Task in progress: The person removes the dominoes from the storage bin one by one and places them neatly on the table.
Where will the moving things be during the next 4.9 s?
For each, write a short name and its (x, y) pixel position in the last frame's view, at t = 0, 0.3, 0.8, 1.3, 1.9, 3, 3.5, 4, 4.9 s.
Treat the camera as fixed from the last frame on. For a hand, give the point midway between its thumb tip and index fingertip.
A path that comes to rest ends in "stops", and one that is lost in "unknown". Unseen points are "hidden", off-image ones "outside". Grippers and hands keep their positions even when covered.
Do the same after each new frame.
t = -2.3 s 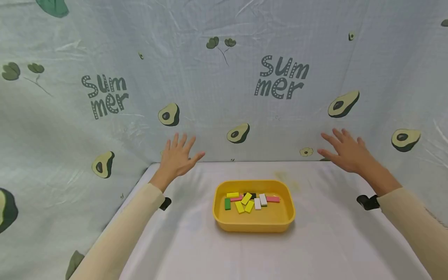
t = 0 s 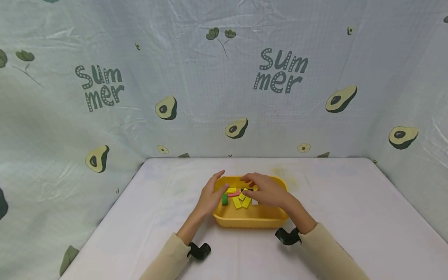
yellow domino: (243, 195) (243, 195) (243, 195) (243, 194) (243, 198) (242, 198) (249, 182) (283, 171) (297, 180)
right hand: (239, 187) (238, 186) (240, 188) (240, 195) (238, 200) (244, 199) (245, 183) (279, 173) (295, 181)

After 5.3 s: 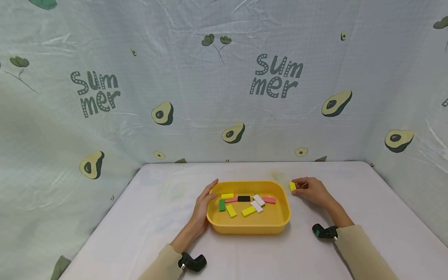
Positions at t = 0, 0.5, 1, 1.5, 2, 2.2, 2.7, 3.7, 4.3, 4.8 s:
right hand: (289, 188) (290, 188) (290, 188) (290, 188) (289, 188) (291, 186) (287, 174) (236, 188) (225, 206) (227, 209)

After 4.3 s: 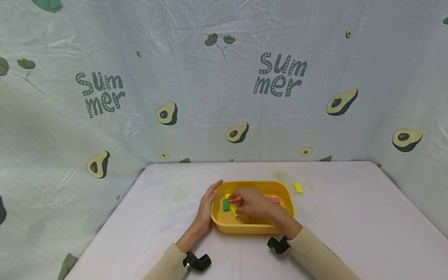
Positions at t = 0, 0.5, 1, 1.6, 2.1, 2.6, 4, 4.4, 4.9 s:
yellow domino: (234, 210) (234, 210) (236, 210) (235, 210) (241, 197) (263, 175) (311, 185) stops
right hand: (230, 207) (231, 210) (233, 211) (231, 210) (237, 196) (261, 175) (308, 185) stops

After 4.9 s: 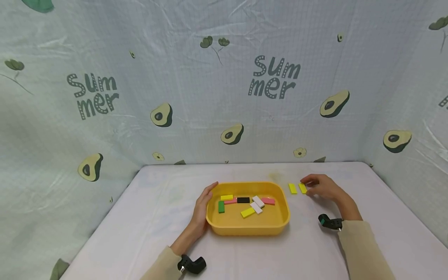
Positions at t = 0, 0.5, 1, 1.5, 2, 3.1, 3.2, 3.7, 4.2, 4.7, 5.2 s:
right hand: (300, 188) (301, 189) (303, 188) (294, 171) (258, 179) (243, 208) (244, 209) (242, 208) stops

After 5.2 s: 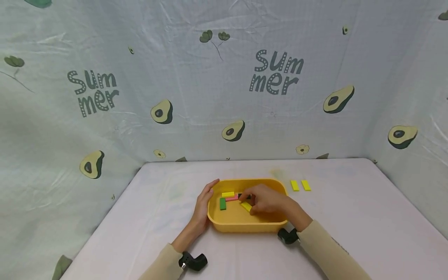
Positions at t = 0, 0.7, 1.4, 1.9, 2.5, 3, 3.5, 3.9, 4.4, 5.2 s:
yellow domino: (246, 206) (247, 204) (253, 192) (259, 186) (285, 176) (293, 175) (316, 178) (318, 185) stops
right hand: (242, 207) (242, 206) (248, 193) (255, 186) (280, 178) (287, 176) (310, 178) (314, 185) (315, 184) (320, 184)

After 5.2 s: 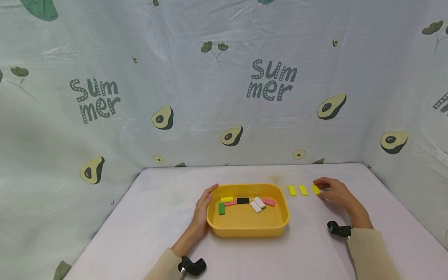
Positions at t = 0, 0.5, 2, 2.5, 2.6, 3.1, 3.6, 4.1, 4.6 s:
right hand: (316, 188) (315, 186) (255, 214) (254, 214) (254, 213) (252, 209) (252, 210) (251, 213) (248, 210)

